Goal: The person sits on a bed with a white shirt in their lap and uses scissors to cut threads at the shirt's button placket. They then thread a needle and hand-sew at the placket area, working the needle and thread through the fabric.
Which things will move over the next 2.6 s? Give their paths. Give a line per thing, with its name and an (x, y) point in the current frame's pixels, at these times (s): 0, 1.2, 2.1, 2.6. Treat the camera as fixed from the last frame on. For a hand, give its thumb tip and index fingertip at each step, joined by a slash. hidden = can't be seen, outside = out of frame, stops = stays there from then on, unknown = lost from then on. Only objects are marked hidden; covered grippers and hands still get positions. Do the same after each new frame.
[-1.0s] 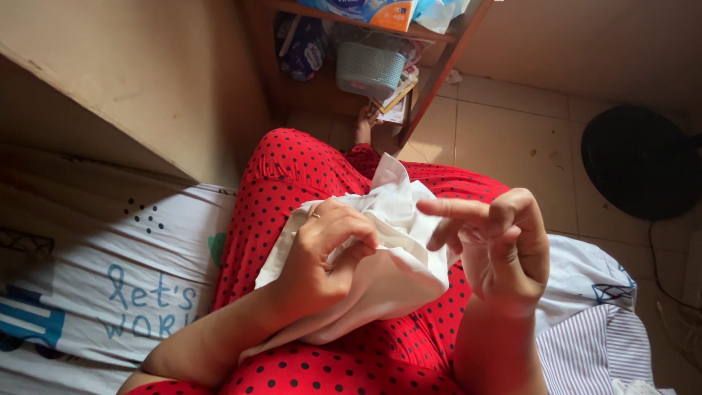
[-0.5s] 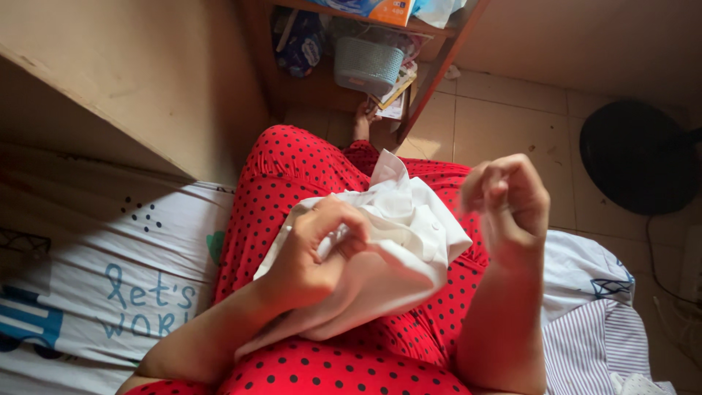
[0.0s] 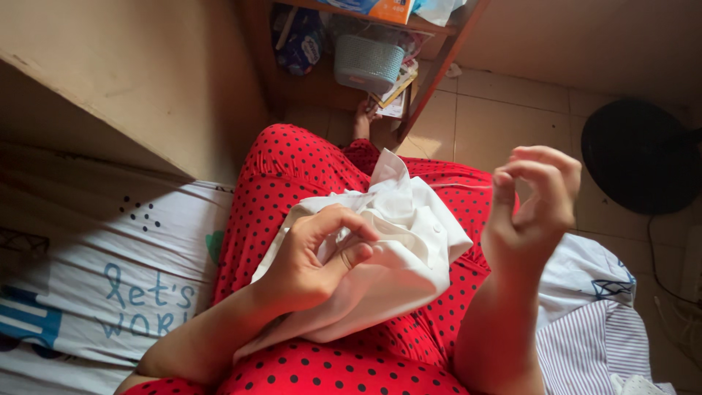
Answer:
white shirt: (378, 267) (369, 282) stops
sewing needle with white thread: (497, 173) (388, 252) stops
left hand: (366, 250)/(369, 241) (377, 267)/(372, 240) stops
right hand: (497, 176)/(499, 181) (398, 252)/(401, 256) (394, 256)/(395, 255) (396, 258)/(397, 256)

